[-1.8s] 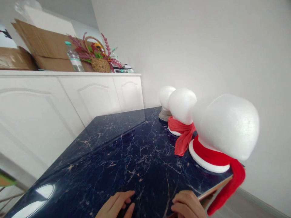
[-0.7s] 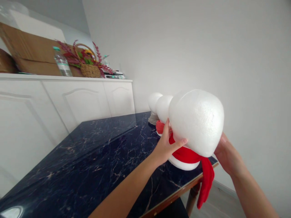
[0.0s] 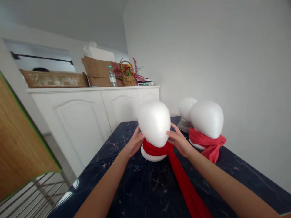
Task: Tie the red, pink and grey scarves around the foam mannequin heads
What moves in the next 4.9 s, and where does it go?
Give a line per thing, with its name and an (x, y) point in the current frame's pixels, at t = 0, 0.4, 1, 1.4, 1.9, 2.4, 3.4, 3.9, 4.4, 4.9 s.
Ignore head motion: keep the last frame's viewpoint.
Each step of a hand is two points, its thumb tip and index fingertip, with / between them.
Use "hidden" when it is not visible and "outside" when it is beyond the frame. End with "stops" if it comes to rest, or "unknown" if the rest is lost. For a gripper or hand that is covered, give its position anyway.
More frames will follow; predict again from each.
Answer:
white foam mannequin head: (154, 125) (153, 129) (153, 129) (153, 129) (153, 129) (153, 129) (153, 129) (153, 129) (151, 123) (108, 121)
red scarf: (165, 150) (163, 153) (171, 162) (167, 161) (165, 163) (163, 166) (143, 160) (154, 165) (156, 171) (159, 164)
left hand: (145, 134)/(144, 123) (139, 139)/(139, 128) (165, 157)/(169, 147) (159, 161)/(161, 161) (157, 159)/(159, 159) (156, 166)/(159, 163) (113, 162)/(113, 168) (134, 157)/(138, 150) (152, 146)/(141, 130) (118, 134)/(112, 129)
right hand: (168, 132)/(169, 123) (167, 134)/(167, 128) (162, 145)/(163, 147) (165, 141)/(166, 140) (161, 150)/(166, 151) (168, 137)/(167, 137) unknown

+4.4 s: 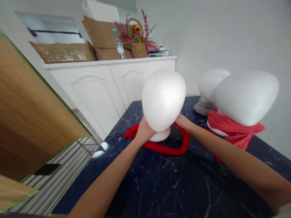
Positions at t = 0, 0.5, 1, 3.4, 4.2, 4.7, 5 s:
white foam mannequin head: (163, 102) (116, 98) (120, 99) (123, 100) stops
red scarf: (166, 150) (170, 145) (170, 149) (132, 140) stops
white foam mannequin head: (245, 100) (245, 100) (245, 100) (245, 100) (245, 100) (236, 94) (184, 96)
pink scarf: (236, 130) (236, 130) (236, 130) (236, 130) (236, 130) (230, 131) (186, 131)
left hand: (163, 127)/(152, 110) (129, 112)/(123, 106) (129, 114)/(124, 108) unknown
right hand: (170, 119)/(169, 122) (173, 144)/(173, 147) (174, 155)/(173, 158) (144, 112)/(146, 111) outside (262, 97)/(252, 98) (201, 101)/(196, 96)

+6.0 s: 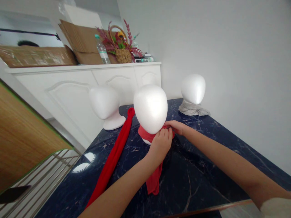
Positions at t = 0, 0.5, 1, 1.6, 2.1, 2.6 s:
white foam mannequin head: (151, 110) (151, 110) (151, 110) (155, 108) (31, 90) (76, 125)
pink scarf: (149, 137) (155, 141) (136, 134) (132, 135) (165, 124) (170, 126)
left hand: (168, 137)/(171, 129) (145, 159)/(149, 157) (123, 147)/(130, 139) (161, 129)/(152, 116) (81, 134)/(84, 126) (86, 147)/(86, 142)
right hand: (163, 126)/(164, 127) (165, 118)/(166, 118) (166, 115)/(168, 116) (166, 120)/(167, 121) (179, 115)/(181, 116) (183, 124)/(185, 126)

